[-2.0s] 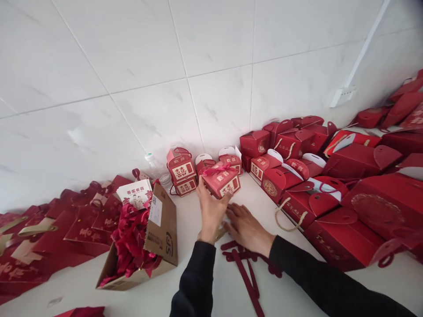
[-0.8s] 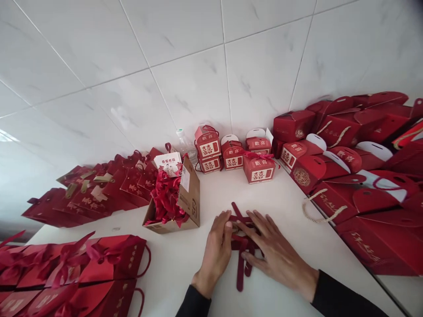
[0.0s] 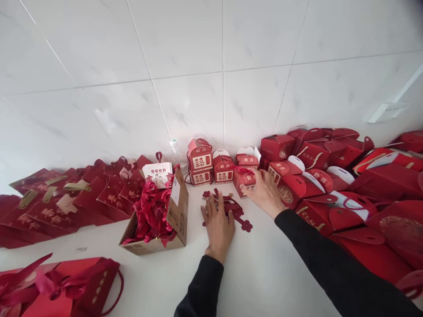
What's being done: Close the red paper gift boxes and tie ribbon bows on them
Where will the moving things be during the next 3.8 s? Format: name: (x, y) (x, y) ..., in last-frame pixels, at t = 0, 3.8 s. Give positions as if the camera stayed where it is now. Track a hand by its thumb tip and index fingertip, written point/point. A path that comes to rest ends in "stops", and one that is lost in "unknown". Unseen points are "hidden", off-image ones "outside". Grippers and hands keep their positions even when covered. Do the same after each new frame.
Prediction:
small red gift box with a tied bow: (245, 180) (257, 182)
small red gift box with cord handles: (223, 168) (233, 174)
left hand: (226, 213)/(219, 193) (227, 171)/(227, 169)
right hand: (242, 181)/(251, 168) (259, 288)/(270, 306)

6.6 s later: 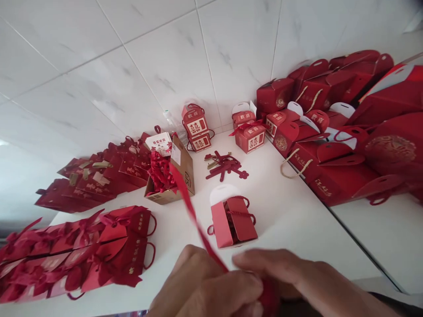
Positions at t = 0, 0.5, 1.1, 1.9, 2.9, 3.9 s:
small red gift box with cord handles: (233, 220) (233, 220) (229, 229) (232, 234) (238, 226) (237, 227)
red satin ribbon: (206, 242) (252, 234) (290, 227) (261, 224) (274, 224) (295, 245)

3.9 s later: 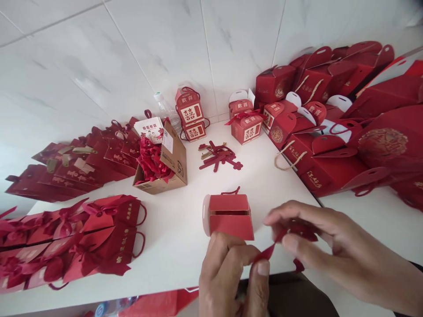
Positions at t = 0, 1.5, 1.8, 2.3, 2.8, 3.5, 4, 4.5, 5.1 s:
small red gift box with cord handles: (229, 217) (240, 218) (226, 219) (220, 222) (226, 216) (228, 216) (231, 217) (233, 218) (240, 220)
red satin ribbon: (288, 234) (262, 219) (266, 248) (263, 250) (217, 213) (229, 209) (224, 212) (230, 212) (234, 208)
left hand: (259, 254)/(266, 264) (219, 213)/(227, 213) (188, 208)/(193, 206) (199, 209)/(204, 209) (149, 217)/(150, 223) (200, 213)/(205, 200) (219, 220)/(206, 199) (228, 225)/(226, 203) (221, 205)/(231, 213)
right hand: (276, 238)/(267, 226) (239, 209)/(234, 208) (220, 202)/(222, 210) (209, 206)/(209, 214) (235, 216)/(231, 190) (251, 212)/(249, 209) (250, 210)/(245, 212) (250, 217)/(244, 219) (248, 203)/(253, 212)

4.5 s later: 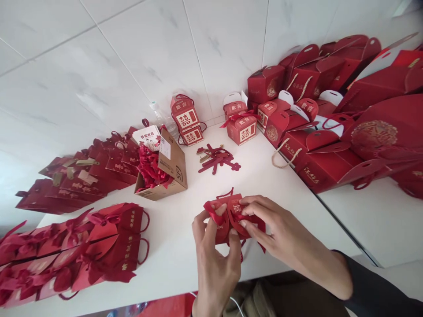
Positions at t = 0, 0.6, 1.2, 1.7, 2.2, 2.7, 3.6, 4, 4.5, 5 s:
red satin ribbon: (228, 214) (231, 210) (205, 219) (223, 220) (230, 230) (232, 224) (232, 217) (229, 215) (226, 206) (228, 209)
left hand: (228, 226)/(224, 205) (218, 208)/(229, 215) (229, 210)/(235, 208) (227, 212)/(234, 212) (223, 212)/(228, 207) (221, 224)/(224, 218) (207, 225)/(216, 222) (202, 225)/(212, 220) (218, 207)/(222, 206) (214, 212)/(215, 204)
right hand: (248, 218)/(242, 220) (244, 204)/(250, 213) (207, 221)/(202, 219) (239, 198)/(246, 214) (232, 203)/(234, 210) (242, 197)/(249, 207) (252, 206)/(255, 212) (256, 199)/(258, 204) (237, 204)/(228, 196) (236, 206)/(227, 204)

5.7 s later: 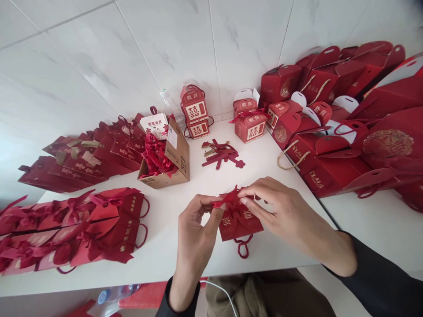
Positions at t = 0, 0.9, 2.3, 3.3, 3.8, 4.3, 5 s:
red satin ribbon: (230, 201) (227, 205) (230, 202) (232, 205) (232, 209) (229, 205) (232, 202)
left hand: (221, 202)/(220, 204) (233, 213)/(233, 206) (230, 195)/(235, 202) (231, 193)/(236, 216) (236, 208)/(232, 211) (223, 209)/(232, 201) (222, 212)/(229, 208)
right hand: (248, 196)/(240, 199) (238, 201)/(234, 208) (241, 205)/(230, 208) (240, 199)/(233, 199) (236, 208)/(223, 191) (235, 203)/(226, 199) (240, 198)/(239, 205)

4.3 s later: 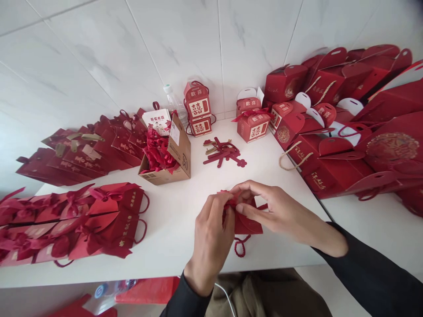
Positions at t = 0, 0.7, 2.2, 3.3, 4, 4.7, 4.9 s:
left hand: (224, 207)/(234, 199) (224, 210)/(231, 205) (220, 219)/(225, 223) (201, 208)/(201, 216) (197, 209)/(197, 214) (195, 207)/(197, 215) (198, 208)/(197, 212)
right hand: (237, 200)/(228, 196) (242, 195)/(241, 203) (251, 194)/(247, 190) (251, 197)/(247, 197) (259, 199)/(253, 197) (263, 197)/(255, 198) (258, 197)/(254, 198)

